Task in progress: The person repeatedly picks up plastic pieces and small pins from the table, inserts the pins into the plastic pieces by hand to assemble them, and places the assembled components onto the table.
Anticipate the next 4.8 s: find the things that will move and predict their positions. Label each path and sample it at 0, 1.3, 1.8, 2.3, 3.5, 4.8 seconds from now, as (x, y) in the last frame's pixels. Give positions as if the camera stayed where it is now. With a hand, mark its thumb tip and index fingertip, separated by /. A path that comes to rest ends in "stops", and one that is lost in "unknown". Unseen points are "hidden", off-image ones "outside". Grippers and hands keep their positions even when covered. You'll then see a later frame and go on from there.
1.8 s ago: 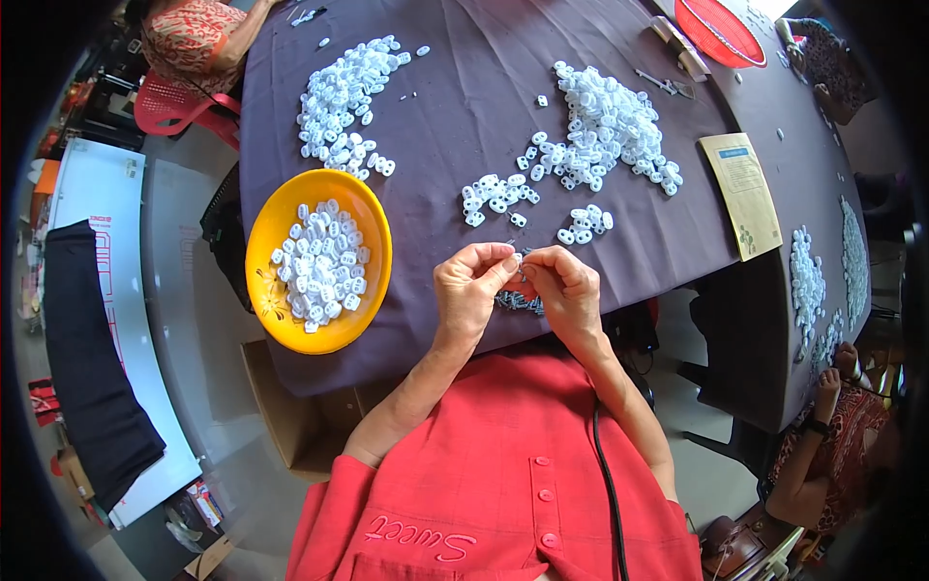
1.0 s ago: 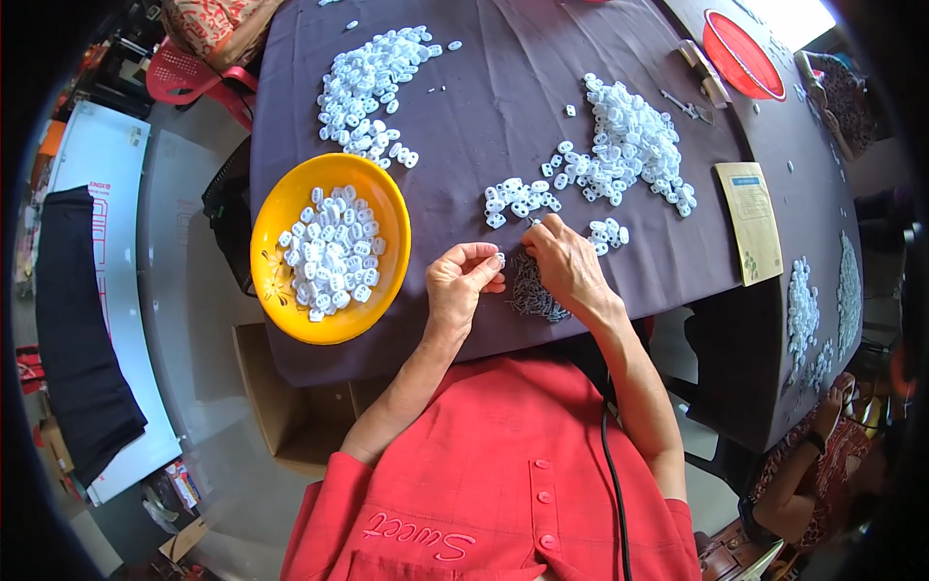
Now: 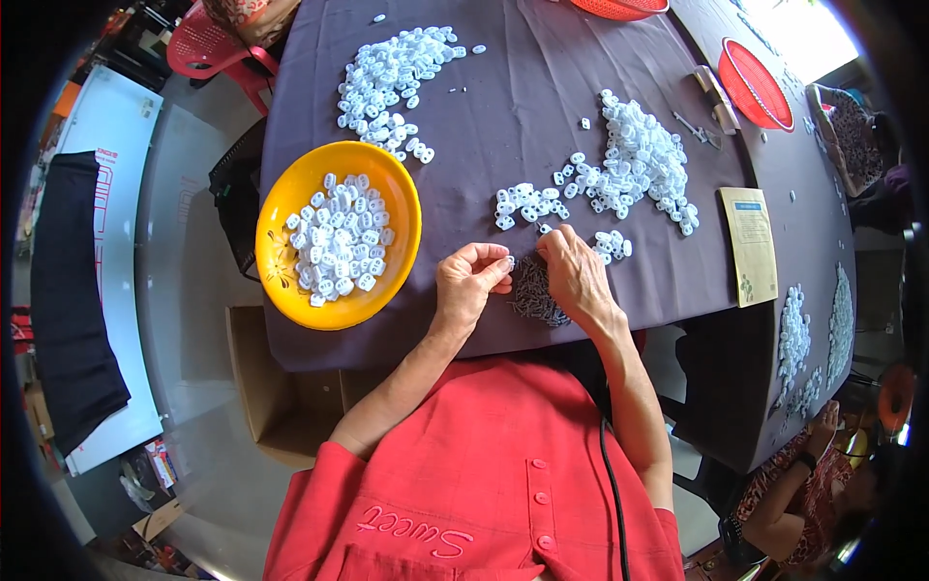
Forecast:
small white plastic insert: (511, 261) (534, 262) stops
left hand: (509, 259)/(506, 253) (533, 264)/(537, 263) unknown
right hand: (551, 252)/(550, 249) (544, 270)/(543, 251) (545, 267)/(543, 251) (544, 265)/(547, 250) (548, 270)/(543, 263) (541, 271)/(539, 272)

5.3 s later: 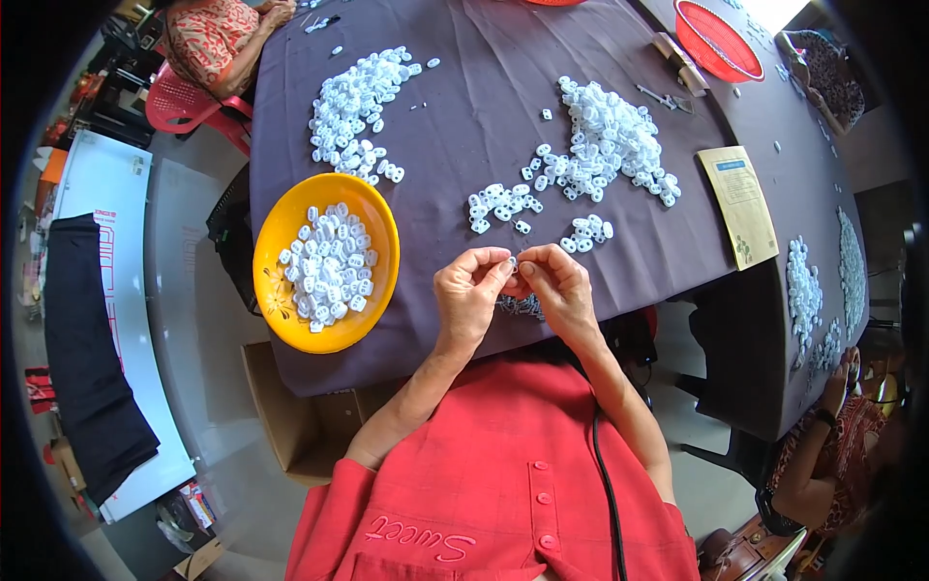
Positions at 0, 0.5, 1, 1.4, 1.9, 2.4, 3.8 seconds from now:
small white plastic insert: (512, 261) (509, 266) (524, 269) (537, 264) (520, 269) (483, 289) (506, 313)
white oval plastic housing: hidden hidden (568, 243) (563, 242) (537, 263) (498, 278) (517, 304)
small metal pin: (515, 263) (512, 267) (529, 266) (542, 260) (526, 266) hidden hidden
left hand: (506, 260)/(508, 254) (506, 267)/(506, 261) (518, 267)/(516, 261) (533, 263)/(531, 260) (514, 273)/(511, 265) (483, 289)/(479, 279) (504, 313)/(502, 307)
right hand: (525, 265)/(523, 262) (519, 269)/(518, 269) (575, 253)/(577, 243) (566, 251)/(569, 243) (548, 262)/(538, 253) (507, 281)/(499, 269) (530, 306)/(519, 294)

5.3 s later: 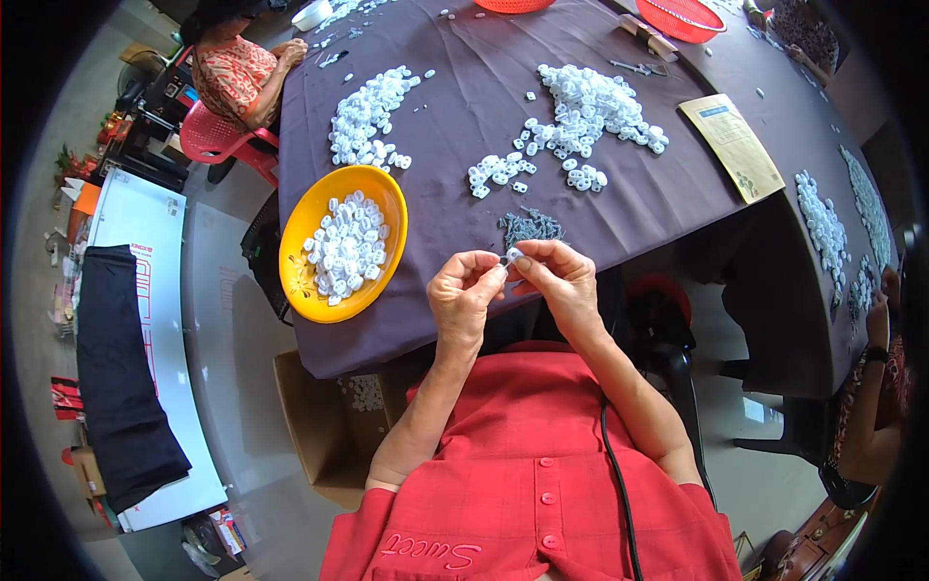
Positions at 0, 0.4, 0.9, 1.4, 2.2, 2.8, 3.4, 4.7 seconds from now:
white oval plastic housing: (514, 254) (511, 258) (514, 253) (514, 242) (508, 225) (511, 217) (507, 203) (459, 208)
left hand: (499, 266)/(494, 257) (503, 268)/(497, 260) (507, 257)/(504, 253) (504, 241)/(505, 234) (495, 217)/(496, 213) (500, 212)/(499, 211) (496, 200)/(495, 198) (445, 201)/(446, 196)
right hand: (522, 259)/(517, 246) (521, 261)/(516, 250) (522, 259)/(521, 251) (519, 256)/(515, 231) (507, 233)/(504, 209) (510, 224)/(505, 204) (507, 210)/(503, 195) (548, 205)/(542, 187)

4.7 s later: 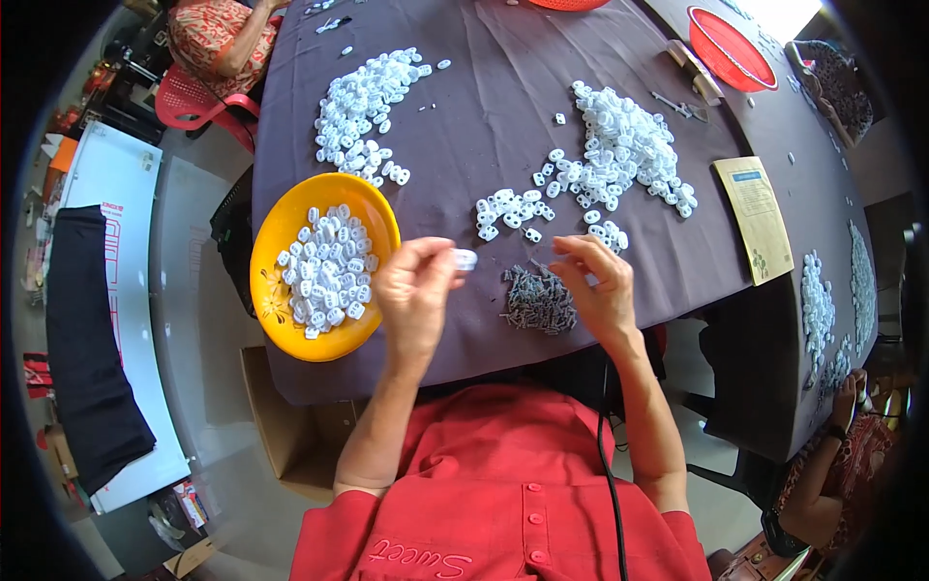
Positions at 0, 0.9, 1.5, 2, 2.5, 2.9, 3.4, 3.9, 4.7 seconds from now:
small white plastic insert: (533, 235) (533, 235) (529, 248) (526, 260) (542, 271) (549, 274) (545, 269) (541, 271) (533, 274)
left hand: (449, 250)/(450, 242) (474, 261)/(472, 260) (534, 234)/(534, 227) (525, 258)/(524, 248) (538, 269)/(544, 259) (546, 271)/(550, 262) (544, 265)/(547, 261) (538, 264)/(543, 259) (534, 266)/(536, 262)
right hand: (561, 264)/(559, 245) (538, 263)/(541, 262) (562, 255)/(564, 244) (552, 269)/(553, 263) (563, 276)/(564, 269) (562, 283)/(565, 275) (562, 276)/(561, 269) (555, 275)/(552, 268) (547, 277)/(548, 272)

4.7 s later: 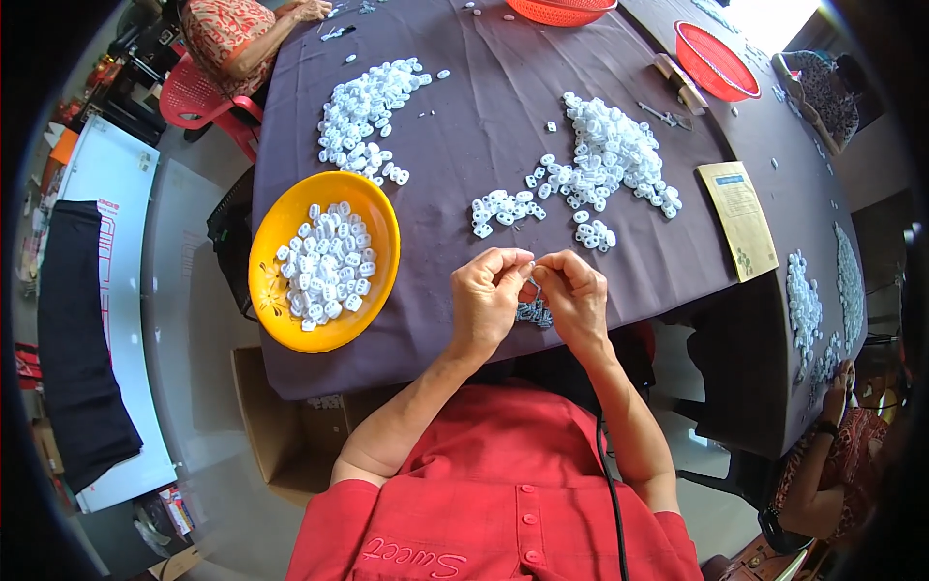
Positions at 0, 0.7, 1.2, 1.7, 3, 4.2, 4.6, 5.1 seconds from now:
small white plastic insert: (528, 269) (522, 283) (484, 274) (485, 269) (531, 253) (529, 247) hidden hidden
small metal pin: (531, 267) (508, 272) (491, 275) (492, 268) hidden hidden hidden hidden
left hand: (529, 260)/(531, 257) (517, 284)/(519, 280) (483, 274)/(484, 262) (482, 267)/(482, 259) (527, 253)/(527, 243) (522, 247)/(522, 242) (532, 253)/(532, 250) (519, 263)/(519, 256)
right hand: (541, 272)/(542, 267) (537, 289)/(534, 287) (523, 236)/(522, 230) (514, 227)/(519, 223) (552, 261)/(553, 245) (541, 262)/(542, 234) (545, 269)/(543, 242) (529, 278)/(531, 257)

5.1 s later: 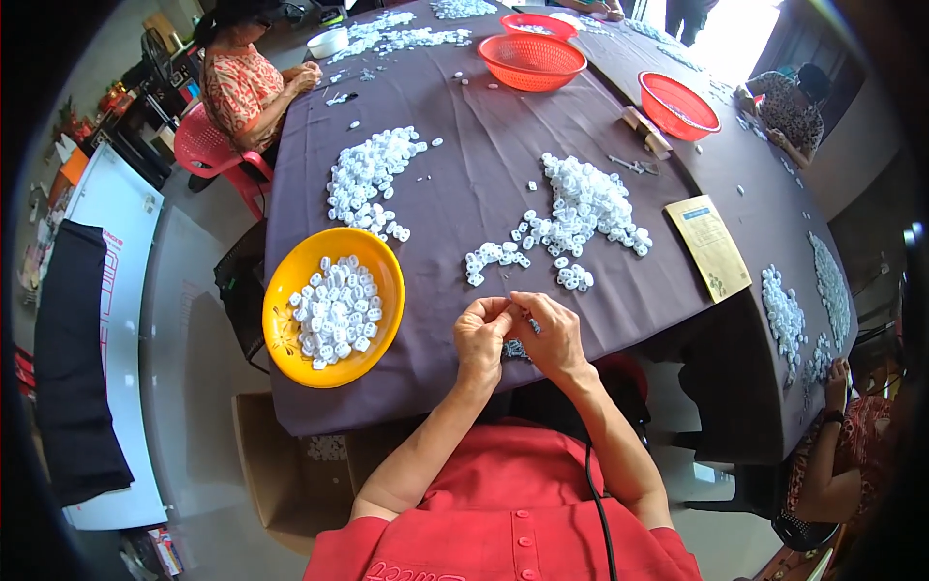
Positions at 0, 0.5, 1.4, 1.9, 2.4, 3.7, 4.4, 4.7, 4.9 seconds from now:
white oval plastic housing: hidden hidden hidden hidden (503, 294) (524, 314) (522, 320) stops
left hand: (509, 305)/(508, 299) (517, 307)/(513, 306) (511, 308)/(508, 308) (498, 303)/(495, 303) (500, 295)/(500, 295) (515, 312)/(514, 310) (521, 327)/(518, 317) stops
right hand: (518, 316)/(518, 297) (519, 319)/(521, 300) (519, 314)/(519, 298) (508, 313)/(506, 298) (516, 308)/(510, 282) (530, 321)/(521, 301) (533, 320)/(526, 315) stops

